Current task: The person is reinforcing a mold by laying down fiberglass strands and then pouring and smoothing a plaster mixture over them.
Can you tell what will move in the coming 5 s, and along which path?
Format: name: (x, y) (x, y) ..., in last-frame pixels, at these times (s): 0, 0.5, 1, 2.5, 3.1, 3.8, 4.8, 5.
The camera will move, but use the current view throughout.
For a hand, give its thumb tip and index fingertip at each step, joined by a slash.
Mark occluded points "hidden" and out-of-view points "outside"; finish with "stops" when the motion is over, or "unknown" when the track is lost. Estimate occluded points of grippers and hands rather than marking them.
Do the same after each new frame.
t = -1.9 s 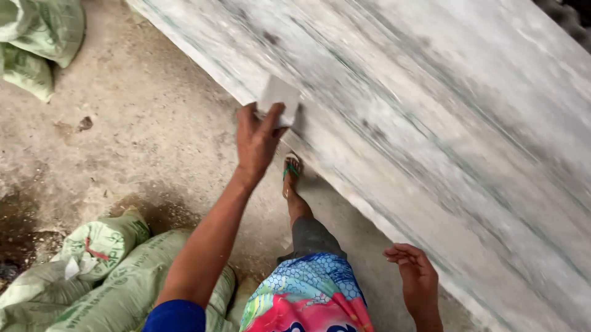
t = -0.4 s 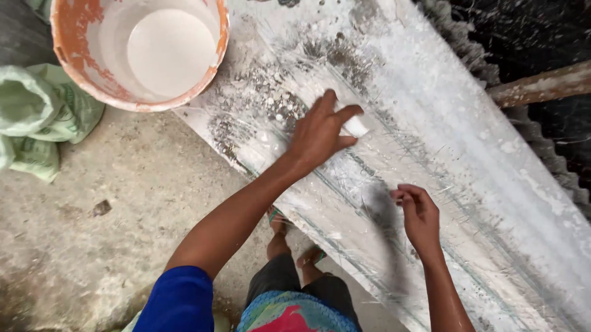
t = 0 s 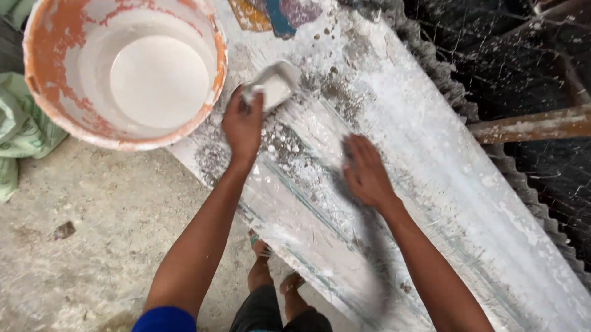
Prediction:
small white plastic scoop container: (272, 86) (240, 52) hidden hidden hidden hidden hidden hidden
left hand: (268, 92)/(257, 84) (240, 69)/(236, 77) (242, 253)/(218, 242) outside outside outside outside outside
right hand: (346, 163)/(346, 137) (307, 129)/(307, 96) (347, 181)/(344, 148) outside outside outside outside outside/(498, 318)

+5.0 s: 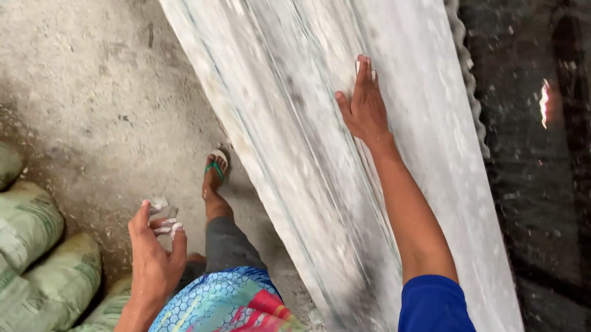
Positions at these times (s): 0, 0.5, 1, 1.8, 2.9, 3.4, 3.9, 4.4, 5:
left hand: (181, 232)/(147, 203) (95, 24)/outside outside outside outside (124, 183)/(65, 153) outside outside outside
right hand: (339, 91)/(362, 59) outside outside outside outside (242, 103)/(249, 59) (340, 284)/(345, 248) outside outside

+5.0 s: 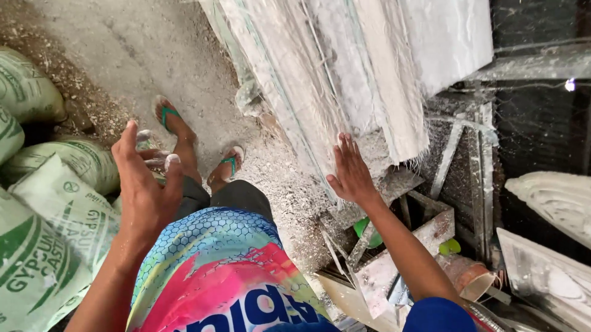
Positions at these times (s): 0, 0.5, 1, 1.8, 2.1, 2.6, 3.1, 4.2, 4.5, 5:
left hand: (171, 158)/(126, 123) (189, 168)/(151, 136) (117, 112)/(66, 72) outside unknown
right hand: (326, 174)/(333, 142) (303, 135)/(320, 109) outside outside unknown

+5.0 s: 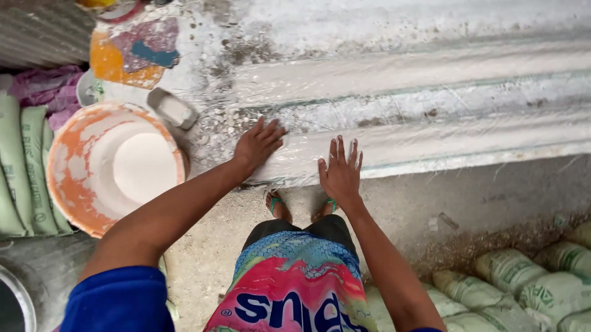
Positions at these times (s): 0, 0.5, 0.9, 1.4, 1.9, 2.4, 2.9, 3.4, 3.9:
left hand: (266, 154)/(279, 145) (412, 137)/(418, 128) (503, 124)/(506, 118) outside outside outside outside outside outside
right hand: (321, 162)/(333, 141) (418, 149)/(433, 132) (521, 148)/(531, 132) outside outside outside outside outside outside

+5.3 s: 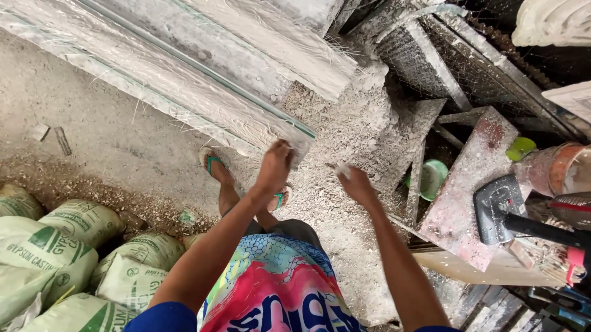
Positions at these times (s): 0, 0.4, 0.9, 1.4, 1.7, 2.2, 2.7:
left hand: (295, 154)/(296, 155) (270, 137)/(265, 138) (291, 164)/(287, 147) (261, 170)/(263, 163) (258, 171)/(259, 154) (167, 122)/(170, 105) outside/(1, 7)
right hand: (336, 172)/(339, 167) (298, 153)/(297, 135) (297, 151)/(296, 134) (296, 155)/(296, 135) (276, 157)/(275, 128) (173, 99)/(160, 65) outside

